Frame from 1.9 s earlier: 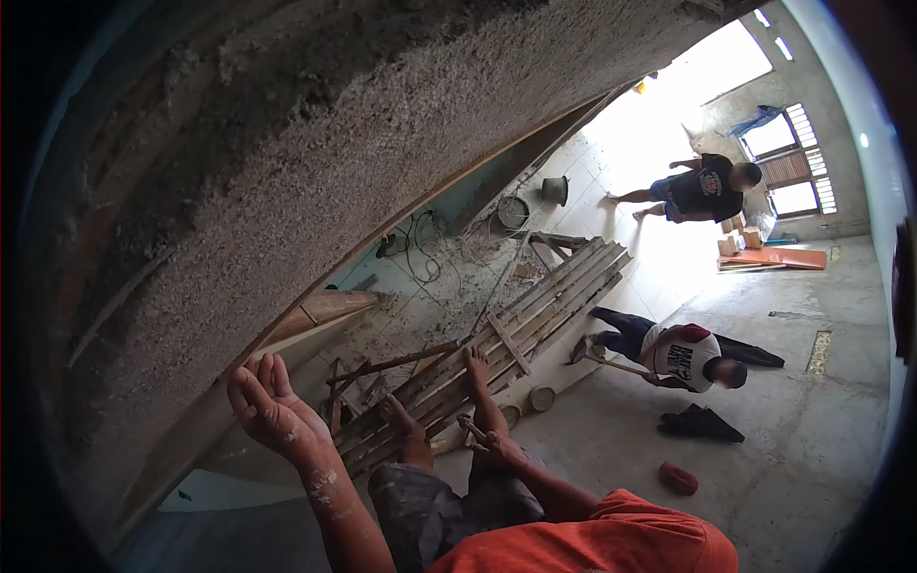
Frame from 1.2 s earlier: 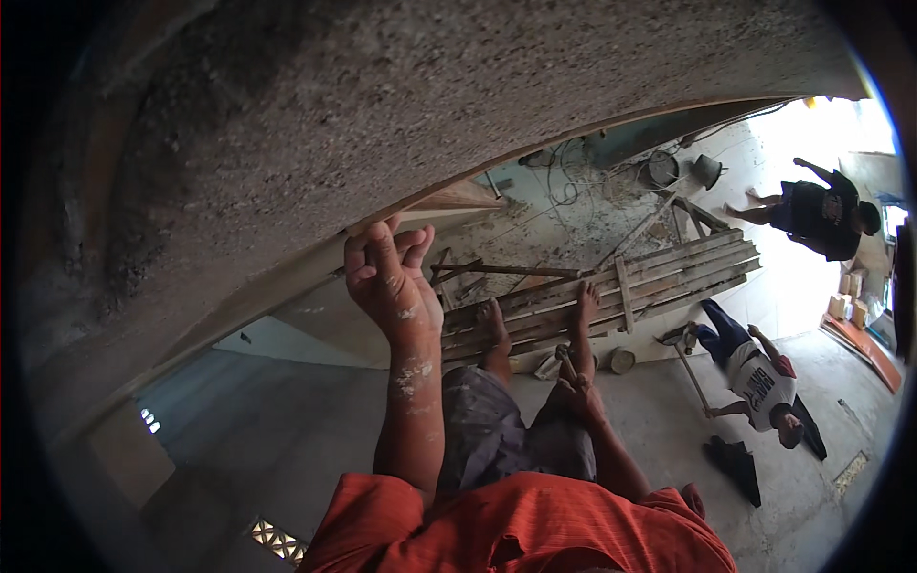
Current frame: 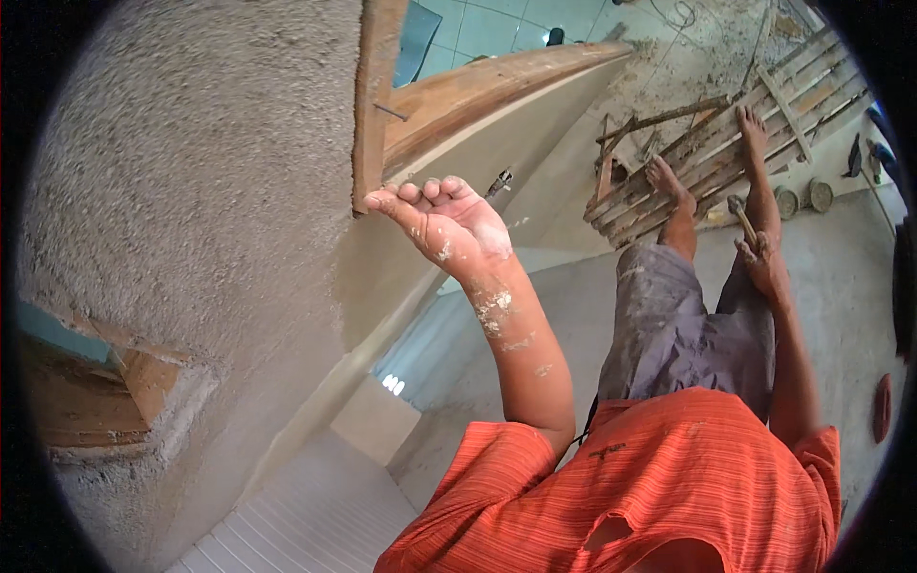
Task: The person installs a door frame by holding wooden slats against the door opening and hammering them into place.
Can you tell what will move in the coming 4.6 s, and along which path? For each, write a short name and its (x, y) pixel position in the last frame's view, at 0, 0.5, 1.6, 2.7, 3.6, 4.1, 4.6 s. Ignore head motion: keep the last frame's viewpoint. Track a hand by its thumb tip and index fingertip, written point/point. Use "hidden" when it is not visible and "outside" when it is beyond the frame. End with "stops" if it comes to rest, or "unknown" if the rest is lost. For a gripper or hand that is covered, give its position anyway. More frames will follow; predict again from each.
claw hammer with wooden handle: (748, 229) (750, 231) (749, 227) (738, 195) (623, 212) (573, 170) (553, 163)
long thin wooden slat: (381, 43) (361, 60) (412, 31) (432, 38) (445, 5) outside outside
left hand: (366, 209)/(384, 190) (360, 210)/(363, 186) (373, 200)/(382, 183) (387, 189)/(397, 177) (382, 192)/(393, 167) (388, 191)/(404, 175) (386, 193)/(410, 162)
right hand: (742, 244)/(756, 250) (745, 243)/(757, 243) (744, 241)/(759, 245) (734, 213)/(741, 207) (544, 204)/(556, 225) (525, 160)/(542, 193) (496, 151)/(510, 175)

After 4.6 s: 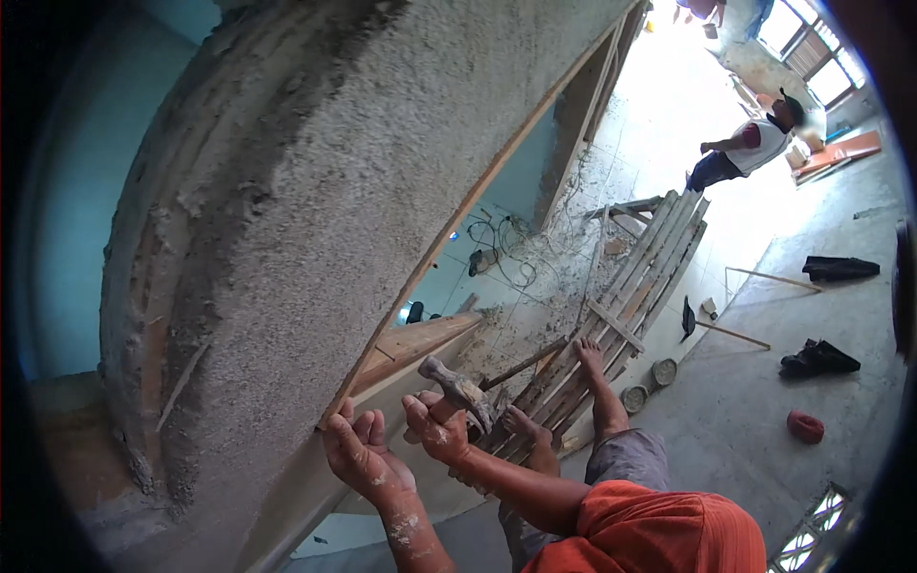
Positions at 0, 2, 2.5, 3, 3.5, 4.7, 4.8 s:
claw hammer with wooden handle: (447, 408) (494, 412) (476, 415) (386, 464) (421, 480) (534, 391) (537, 365)
long thin wooden slat: (444, 236) (400, 279) (409, 270) (427, 236) (418, 256) (433, 254) (434, 259)
left hand: (330, 418)/(337, 401) (322, 416)/(330, 405) (333, 410)/(342, 412) (324, 405)/(340, 422) (330, 419)/(343, 435) (350, 405)/(345, 425) (359, 407)/(325, 436)
right hand: (406, 400)/(414, 420) (429, 399)/(432, 411) (476, 428)/(454, 420) (373, 460)/(353, 459) (397, 457)/(372, 473) (518, 423)/(518, 389) (538, 404)/(533, 373)

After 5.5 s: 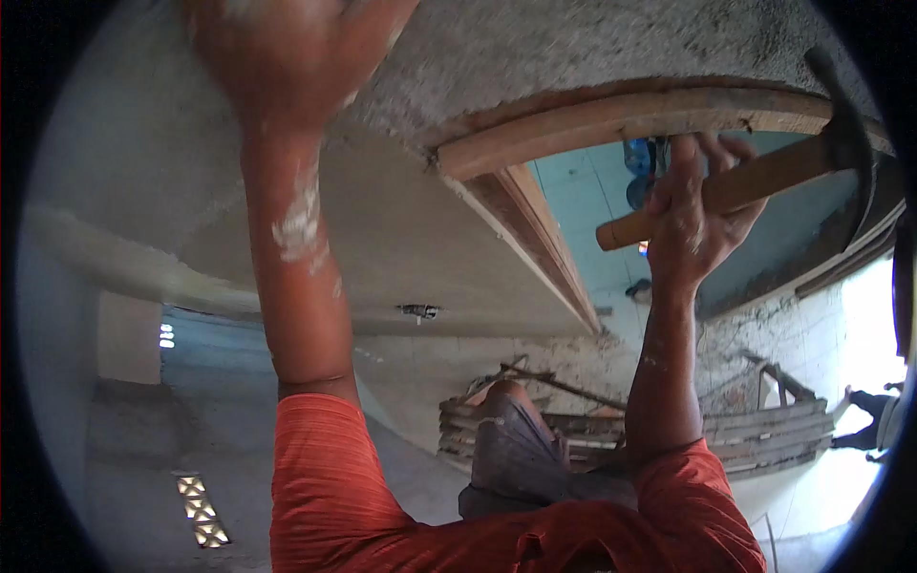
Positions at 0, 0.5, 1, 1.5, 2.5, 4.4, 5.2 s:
claw hammer with wooden handle: (759, 178) (761, 126) (724, 117) (737, 109) (800, 378) (643, 326) (651, 333)
long thin wooden slat: (724, 109) (739, 93) (765, 87) (840, 126) (801, 384) (807, 189) (669, 217)
right hand: (678, 148)/(724, 144) (675, 84)/(709, 96) (659, 84)/(687, 89) (655, 64)/(700, 67) (762, 355)/(786, 339) (652, 337)/(654, 324) (661, 341)/(652, 326)

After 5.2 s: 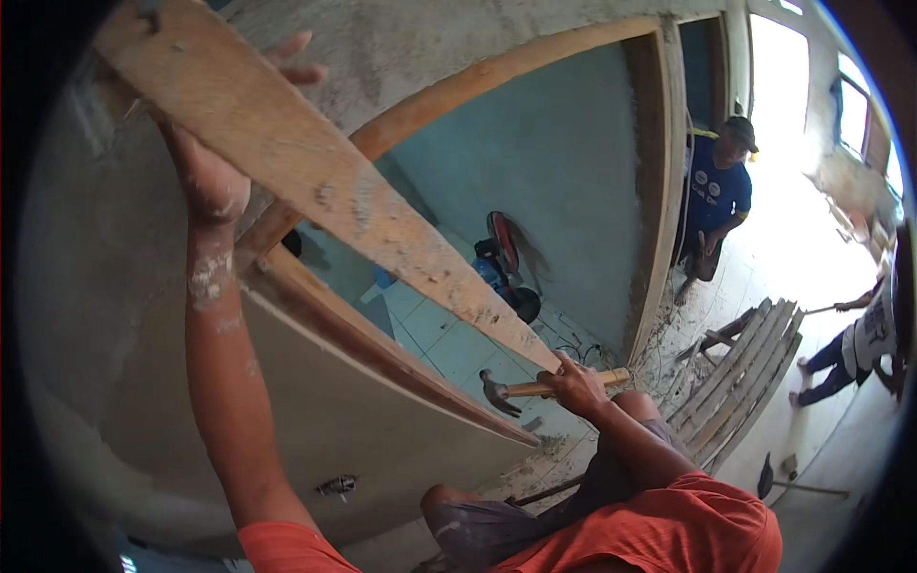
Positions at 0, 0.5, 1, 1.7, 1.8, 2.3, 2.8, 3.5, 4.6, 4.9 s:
claw hammer with wooden handle: (542, 388) (560, 394) (561, 394) (600, 242) (602, 219) (587, 99) (587, 90) (582, 80) (599, 146) (645, 274)
long thin wooden slat: (408, 244) (397, 393) (464, 397) (507, 211) (534, 185) (536, 82) (479, 98) (418, 109) (489, 194) (580, 316)
left hand: (187, 140)/(261, 43) (143, 372)/(161, 315) (151, 444)/(152, 408) (225, 448)/(223, 419) (237, 436)/(239, 411) (268, 309)/(291, 266) (267, 286)/(245, 274) (243, 276)/(220, 263) (339, 344)/(328, 327) (478, 468)/(462, 455)
right hand: (556, 387)/(537, 382) (571, 389)/(553, 386) (572, 392)/(555, 377) (569, 220)/(576, 199) (565, 188)/(579, 173) (562, 73)/(586, 70) (577, 64)/(585, 55) (571, 48)/(588, 44) (596, 95)/(599, 91) (625, 244)/(630, 224)

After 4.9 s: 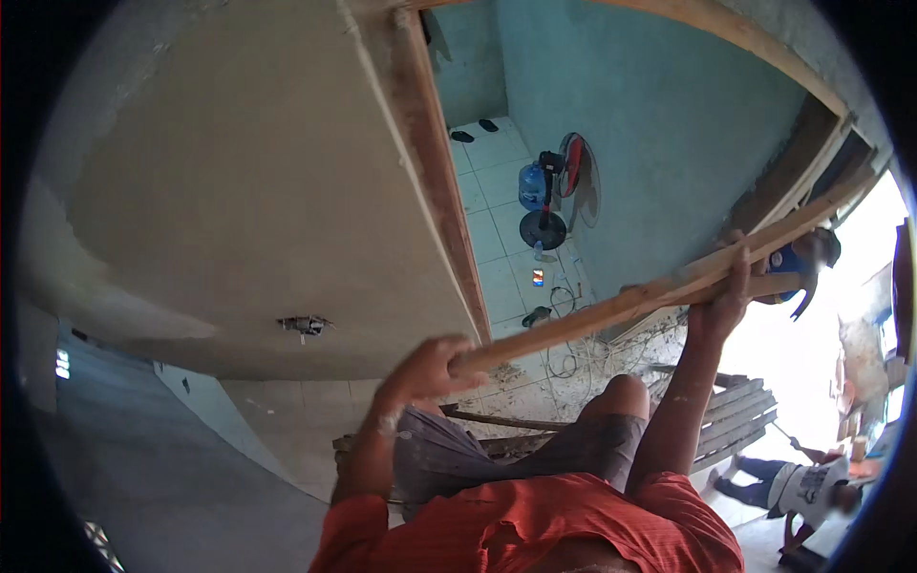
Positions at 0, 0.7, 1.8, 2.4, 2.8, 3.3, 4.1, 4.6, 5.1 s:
claw hammer with wooden handle: (738, 289) (733, 398) (639, 455) (637, 457) (621, 450) (629, 453) (634, 459) (631, 469) (644, 454)
long thin wooden slat: (673, 286) (710, 368) (672, 447) (665, 447) (664, 449) (664, 448) (660, 435) (666, 446) (676, 420)
left hand: (482, 379)/(470, 356) (533, 367)/(508, 346) (603, 420)/(602, 412) (598, 421)/(595, 415) (598, 422)/(596, 417) (596, 423)/(593, 421) (613, 414)/(605, 428) (594, 426)/(587, 429) (567, 386)/(566, 373)
right hand: (742, 254)/(749, 240) (743, 376)/(746, 373) (634, 455)/(638, 456) (624, 457)/(631, 454) (620, 455)/(625, 457) (617, 459)/(623, 465) (619, 461)/(623, 466) (622, 458)/(616, 471) (677, 437)/(675, 439)

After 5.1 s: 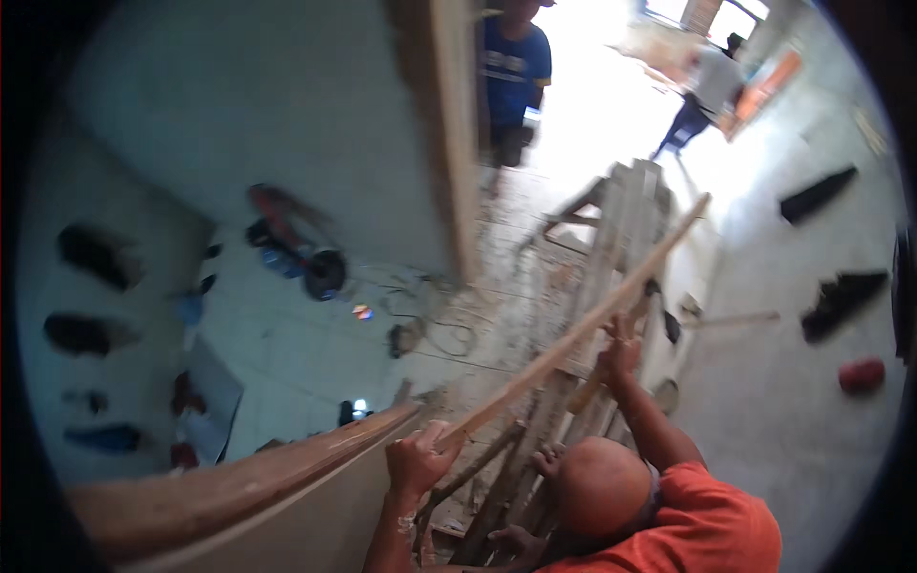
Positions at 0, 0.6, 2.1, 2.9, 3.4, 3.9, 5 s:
claw hammer with wooden handle: (605, 365) (412, 44) hidden hidden hidden hidden hidden
long thin wooden slat: (595, 318) (73, 177) hidden hidden hidden hidden hidden
right hand: (614, 319)/(613, 316) outside unknown

